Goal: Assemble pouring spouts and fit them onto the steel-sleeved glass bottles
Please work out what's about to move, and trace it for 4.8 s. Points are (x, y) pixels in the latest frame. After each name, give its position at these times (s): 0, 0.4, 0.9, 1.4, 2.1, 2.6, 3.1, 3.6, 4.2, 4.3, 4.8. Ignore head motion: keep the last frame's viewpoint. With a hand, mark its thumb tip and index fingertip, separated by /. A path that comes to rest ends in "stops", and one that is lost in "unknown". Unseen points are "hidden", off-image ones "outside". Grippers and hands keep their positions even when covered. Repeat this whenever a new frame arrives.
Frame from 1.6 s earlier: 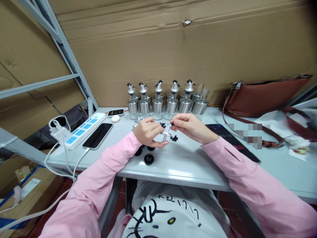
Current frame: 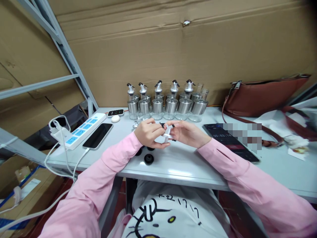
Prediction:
silver spout body: (167, 133) (168, 133) (167, 132) (171, 125) (172, 125) (177, 122) (172, 125) (170, 127) (173, 125) (173, 125) (180, 117)
round black spout base: (149, 159) (149, 159) (149, 159) (149, 159) (149, 159) (164, 134) (164, 121) (164, 123) (166, 122) (165, 123) (167, 124)
left hand: (170, 144)/(162, 135) (170, 144)/(162, 136) (170, 141)/(163, 134) (163, 135)/(159, 134) (146, 160)/(154, 159) (163, 136)/(162, 131) (165, 122)/(159, 119) (163, 119)/(158, 125) (164, 126)/(164, 126) stops
right hand: (172, 126)/(166, 125) (171, 126)/(166, 126) (168, 127)/(165, 125) (169, 122)/(172, 124) (171, 121)/(173, 122) (175, 118)/(175, 119) (172, 123)/(170, 122) (169, 125)/(168, 124) (172, 121)/(171, 121) (172, 121)/(171, 122) (179, 111)/(178, 115)

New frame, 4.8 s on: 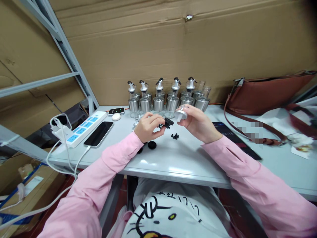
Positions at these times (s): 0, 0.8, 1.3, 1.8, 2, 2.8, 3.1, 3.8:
silver spout body: (181, 114) (172, 117) (170, 120) (167, 116) (167, 116) (168, 118) stops
left hand: (163, 126)/(164, 125) (164, 126)/(165, 126) (163, 129)/(171, 118) (163, 128)/(167, 117) (162, 128)/(167, 118) (163, 129)/(166, 120) (164, 128)/(167, 120) (165, 128)/(170, 114)
right hand: (180, 109)/(179, 112) (173, 114)/(174, 114) (171, 117)/(176, 119) (168, 129)/(169, 117) (169, 129)/(169, 118) (169, 131)/(171, 123) (169, 130)/(173, 123) (167, 128)/(169, 115)

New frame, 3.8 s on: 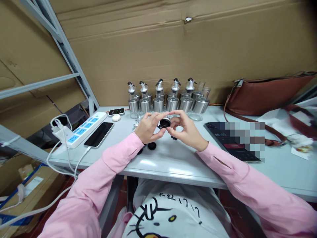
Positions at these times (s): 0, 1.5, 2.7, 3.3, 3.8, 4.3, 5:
silver spout body: (166, 120) (165, 124) (164, 127) (165, 127) (165, 129) (166, 128) (166, 120)
round black spout base: (165, 123) (164, 127) (164, 131) (164, 131) (165, 132) (166, 132) (165, 125)
left hand: (165, 129)/(170, 114) (163, 133)/(158, 131) (163, 136)/(157, 135) (162, 136)/(156, 135) (163, 137)/(158, 136) (162, 137)/(158, 135) (163, 129)/(169, 121)
right hand: (166, 129)/(169, 116) (168, 133)/(166, 124) (169, 137)/(168, 129) (169, 137)/(170, 130) (169, 137)/(171, 131) (169, 137)/(172, 131) (168, 128)/(170, 123)

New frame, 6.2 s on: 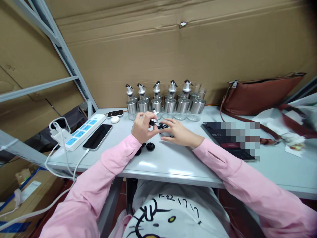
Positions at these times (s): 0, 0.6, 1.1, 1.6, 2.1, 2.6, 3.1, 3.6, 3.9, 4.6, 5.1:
silver spout body: (154, 119) (155, 124) (159, 126) stops
round black spout base: (152, 123) (153, 126) (156, 129) (157, 130) (157, 129) (157, 129) (157, 129) (157, 129) stops
black spout lever: hidden hidden (171, 111) (165, 116) (164, 119) (165, 118) (165, 119) (165, 120) (165, 121) stops
left hand: (153, 124)/(156, 120) (154, 127)/(157, 122) (158, 130)/(160, 127) (158, 131)/(161, 128) (158, 131)/(161, 125) (158, 130)/(162, 123) (158, 131)/(165, 114) (158, 131)/(165, 117) stops
right hand: (161, 139)/(160, 134) (164, 139)/(166, 139) (171, 115)/(176, 118) (167, 121)/(174, 123) (165, 125)/(174, 127) (165, 124)/(174, 127) (164, 126)/(172, 128) (165, 124)/(170, 125) (168, 125)/(163, 125) (166, 128)/(163, 126) (166, 128)/(163, 127)

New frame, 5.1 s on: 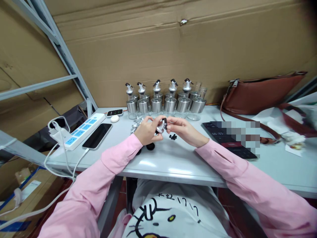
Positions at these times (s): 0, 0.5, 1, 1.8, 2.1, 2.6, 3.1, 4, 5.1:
silver spout body: (161, 127) (166, 126) (204, 85) hidden hidden hidden (186, 106) (180, 115) (183, 117)
round black spout base: (158, 131) (165, 132) (201, 89) hidden hidden hidden (185, 111) (180, 120) hidden
black spout lever: (165, 122) (184, 104) (216, 74) hidden hidden hidden hidden hidden (183, 108)
steel-sleeved glass bottle: (197, 106) (197, 106) (197, 106) (196, 110) (195, 119) (176, 142) stops
left hand: (158, 132)/(165, 118) (165, 136)/(169, 120) (163, 131)/(167, 120) (160, 129)/(164, 129) (160, 130)/(164, 126) (174, 159)/(176, 130) (176, 158)/(174, 140) (175, 158)/(174, 140) (176, 159)/(175, 137)
right hand: (166, 128)/(163, 126) (166, 121)/(171, 128) (193, 72)/(203, 81) (193, 95)/(198, 92) (192, 105)/(196, 102) (173, 132)/(177, 124) (185, 94)/(185, 99) (182, 97)/(180, 112) (173, 124)/(178, 115)

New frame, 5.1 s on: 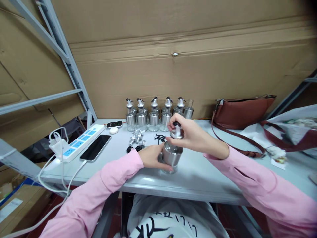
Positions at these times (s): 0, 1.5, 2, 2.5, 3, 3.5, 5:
silver spout body: (177, 132) (194, 104) stops
black spout lever: (177, 124) (195, 100) stops
steel-sleeved glass bottle: (171, 155) (189, 122) stops
silver spout body: hidden hidden hidden (149, 142) (157, 143) (159, 147) (163, 143)
left hand: (172, 172)/(171, 150) (148, 129)/(151, 126) (145, 138)/(142, 139) (146, 142)/(146, 142) (151, 142)/(154, 143) (154, 148)/(157, 148) (163, 153)/(158, 148)
right hand: (168, 138)/(173, 130) (181, 119)/(180, 110) (184, 135)/(181, 138) (185, 137)/(182, 140) (172, 139)/(168, 142) (162, 143)/(159, 142) (165, 147)/(168, 147)

